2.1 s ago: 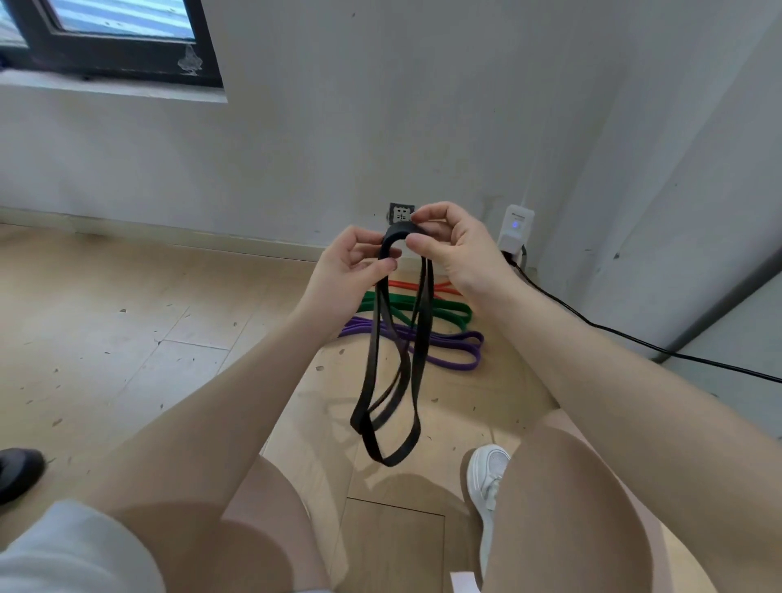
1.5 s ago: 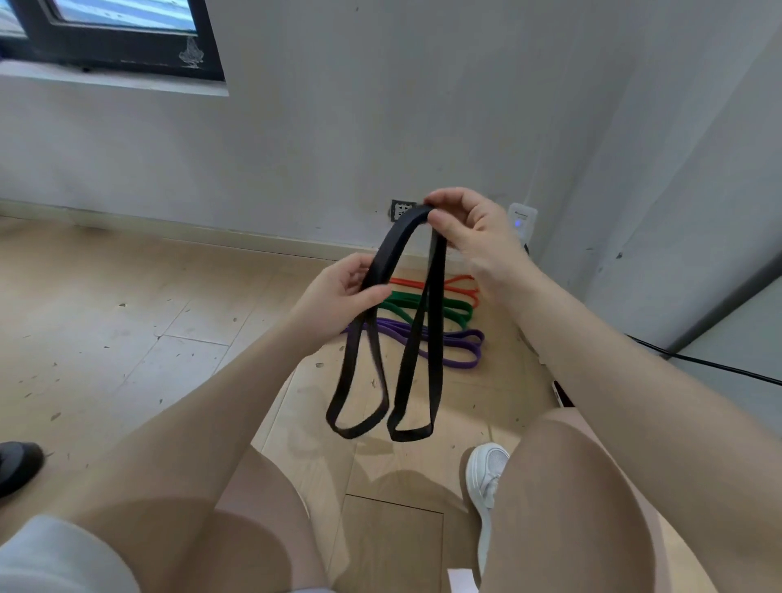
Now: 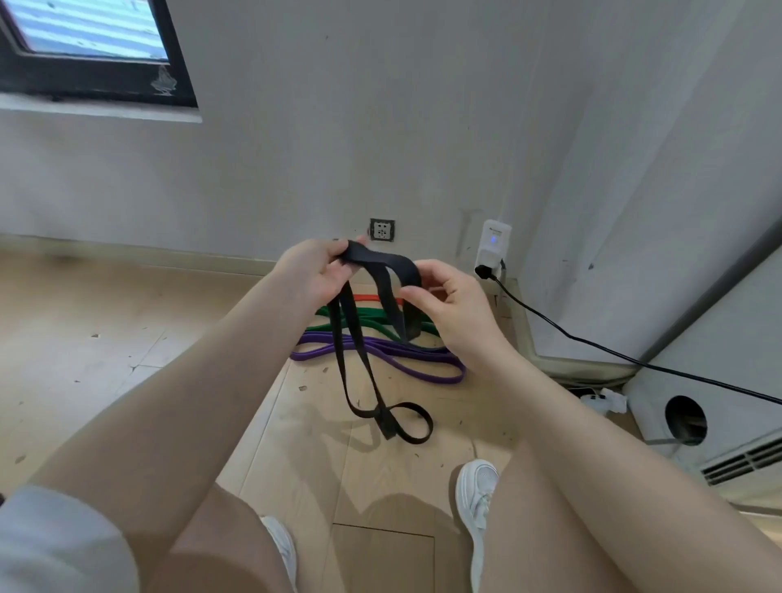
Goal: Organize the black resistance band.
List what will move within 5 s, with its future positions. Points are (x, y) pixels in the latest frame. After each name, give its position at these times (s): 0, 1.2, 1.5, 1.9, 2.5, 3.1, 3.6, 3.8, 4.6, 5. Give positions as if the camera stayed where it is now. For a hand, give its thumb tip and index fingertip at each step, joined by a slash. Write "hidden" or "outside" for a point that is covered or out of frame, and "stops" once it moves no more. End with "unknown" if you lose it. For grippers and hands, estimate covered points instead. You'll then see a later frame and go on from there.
black resistance band: (352, 320) (346, 371) (371, 372) (383, 338) (402, 316) (375, 304) (409, 256) (430, 247) (418, 336) (388, 297)
left hand: (350, 247)/(349, 244) (375, 332)/(375, 313) (377, 342)/(384, 339) (384, 252)/(377, 243) (369, 172)/(373, 156) (381, 327)/(379, 300) (393, 306)/(381, 274) (402, 255)/(405, 232) (450, 198)/(457, 173) (438, 190)/(443, 171)
right hand: (401, 286)/(393, 269) (438, 205)/(432, 207) (458, 207)/(454, 209) (441, 236)/(432, 247) (396, 269)/(402, 218) (405, 194)/(403, 199) (475, 211)/(477, 212) (486, 269)/(480, 266) (452, 223)/(457, 198) (444, 213)/(452, 198)

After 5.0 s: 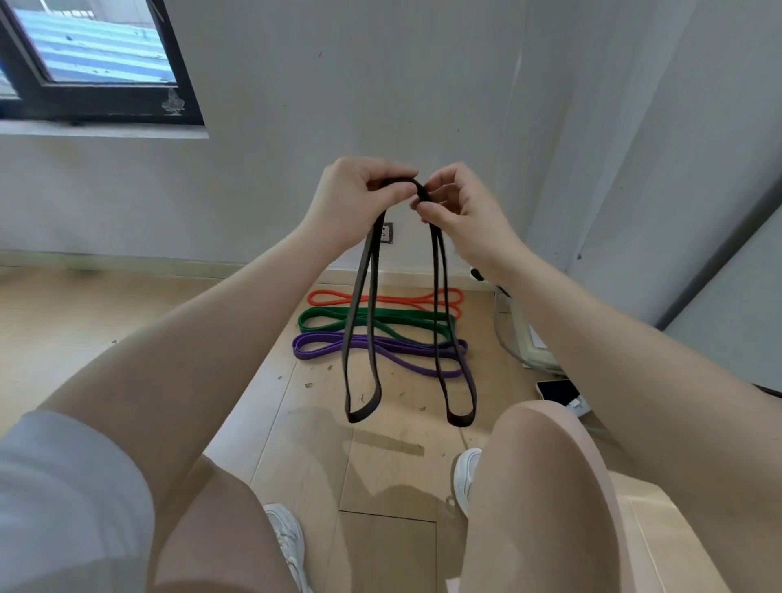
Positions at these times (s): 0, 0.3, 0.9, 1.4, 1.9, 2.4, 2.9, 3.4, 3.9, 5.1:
black resistance band: (371, 281) (414, 316) (422, 322) (479, 302) (353, 345) (360, 375) (374, 389) (378, 371) (383, 378) (374, 367)
left hand: (410, 183)/(415, 167) (413, 206)/(415, 191) (418, 209)/(423, 205) (422, 253)/(416, 224) (332, 352)/(332, 340) (287, 383)/(287, 372) (353, 422)/(363, 398) (368, 382)/(365, 375) (351, 389)/(353, 385) (295, 376)/(294, 376)
right hand: (418, 204)/(424, 190) (414, 219)/(419, 218) (401, 281)/(416, 238) (451, 264)/(441, 252) (363, 363)/(359, 353) (366, 386)/(364, 371) (447, 408)/(442, 390) (409, 395)/(429, 370) (454, 400)/(449, 394) (348, 390)/(348, 381)

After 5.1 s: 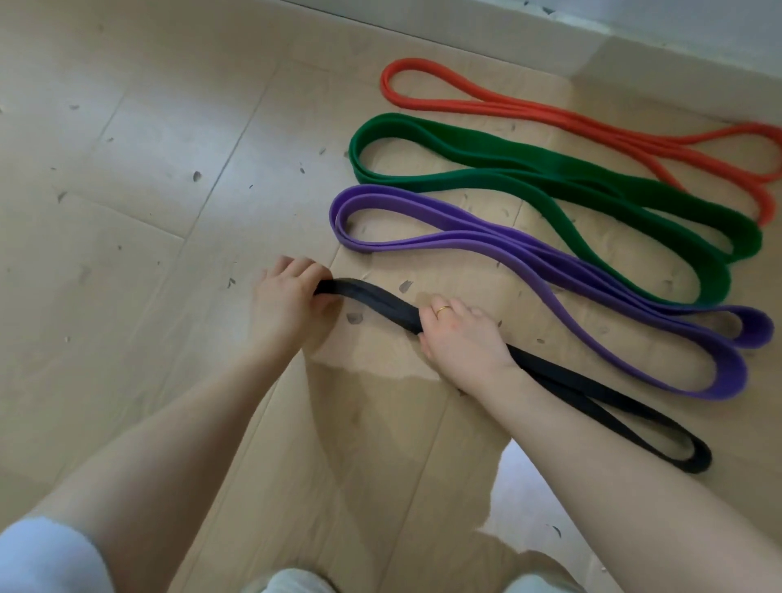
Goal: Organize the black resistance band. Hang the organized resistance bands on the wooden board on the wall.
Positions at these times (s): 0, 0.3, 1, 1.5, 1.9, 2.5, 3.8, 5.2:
black resistance band: (513, 357) (500, 343) (508, 359) (478, 357) stops
red resistance band: (580, 125) (580, 125) (580, 125) (580, 125) (583, 146) (596, 68) hidden hidden
left hand: (326, 297)/(324, 292) (323, 300)/(331, 277) (313, 303)/(326, 278) (303, 185)/(309, 168) (306, 71)/(313, 58) outside unknown
right hand: (431, 349)/(436, 328) (441, 320)/(433, 323) (440, 331)/(431, 305) (430, 157)/(444, 152) (426, 66)/(414, 37) outside unknown

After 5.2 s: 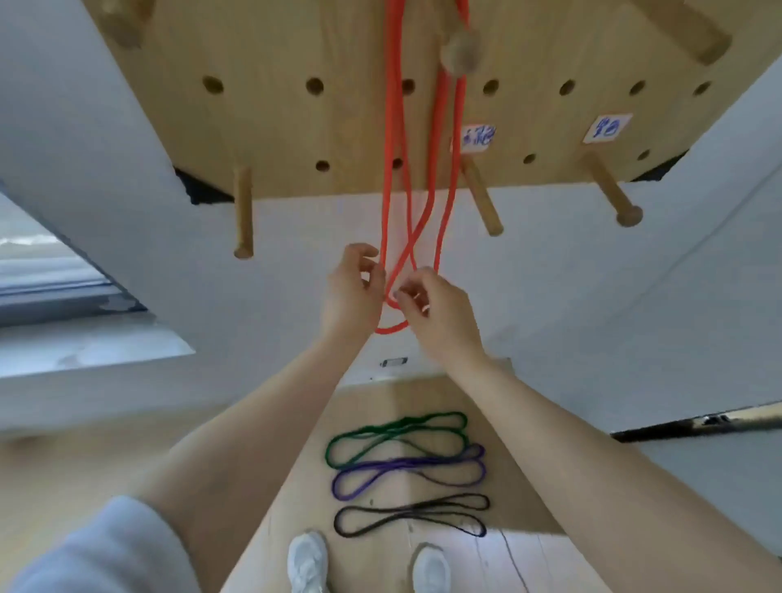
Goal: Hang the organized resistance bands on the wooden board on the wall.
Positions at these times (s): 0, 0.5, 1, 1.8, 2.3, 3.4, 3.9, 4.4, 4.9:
green resistance band: (397, 432) (397, 432) (389, 434) (383, 368) (388, 383) (449, 257) (464, 275) (443, 261) (443, 261)
left hand: (373, 264)/(375, 251) (326, 490)/(327, 484) (332, 459)/(324, 457) (366, 388)/(355, 383) (375, 317)/(370, 306) (462, 172)/(458, 164) (452, 184)/(447, 162) (443, 215)/(433, 197) (343, 477)/(333, 468)
right hand: (396, 290)/(399, 291) (362, 476)/(363, 472) (349, 443)/(341, 430) (385, 373)/(386, 362) (404, 338)/(431, 315) (504, 165)/(502, 147) (482, 182)/(485, 171) (484, 227)/(501, 197) (405, 450)/(399, 444)

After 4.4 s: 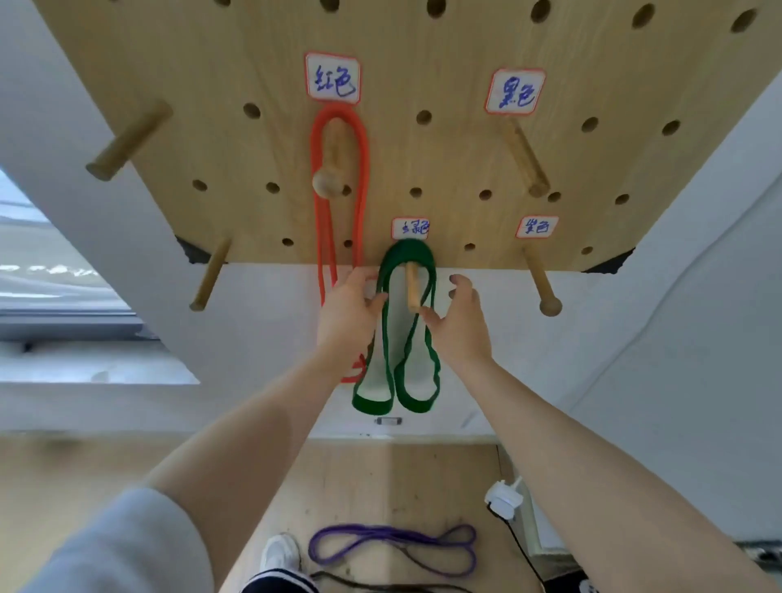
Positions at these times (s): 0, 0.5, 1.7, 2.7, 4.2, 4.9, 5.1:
purple resistance band: (393, 538) (393, 538) (361, 548) (407, 423) (535, 329) (507, 342) (507, 342)
left hand: (382, 289)/(380, 273) (292, 527)/(286, 517) (343, 550)/(331, 534) (373, 443)/(379, 412) (516, 280)/(503, 254) outside/(197, 580) outside
right hand: (424, 302)/(447, 277) (352, 510)/(351, 503) (350, 536)/(345, 523) (431, 441)/(438, 445) (542, 290)/(552, 271) (263, 568)/(268, 568) (276, 586)/(283, 588)

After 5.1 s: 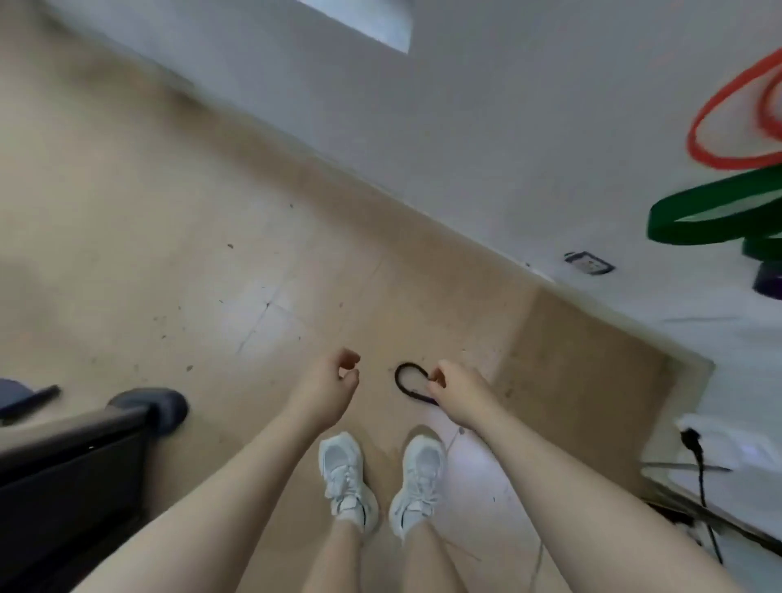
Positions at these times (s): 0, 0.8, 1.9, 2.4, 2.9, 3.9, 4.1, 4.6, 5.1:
left hand: (352, 368)/(358, 355) (397, 389)/(399, 380) unknown

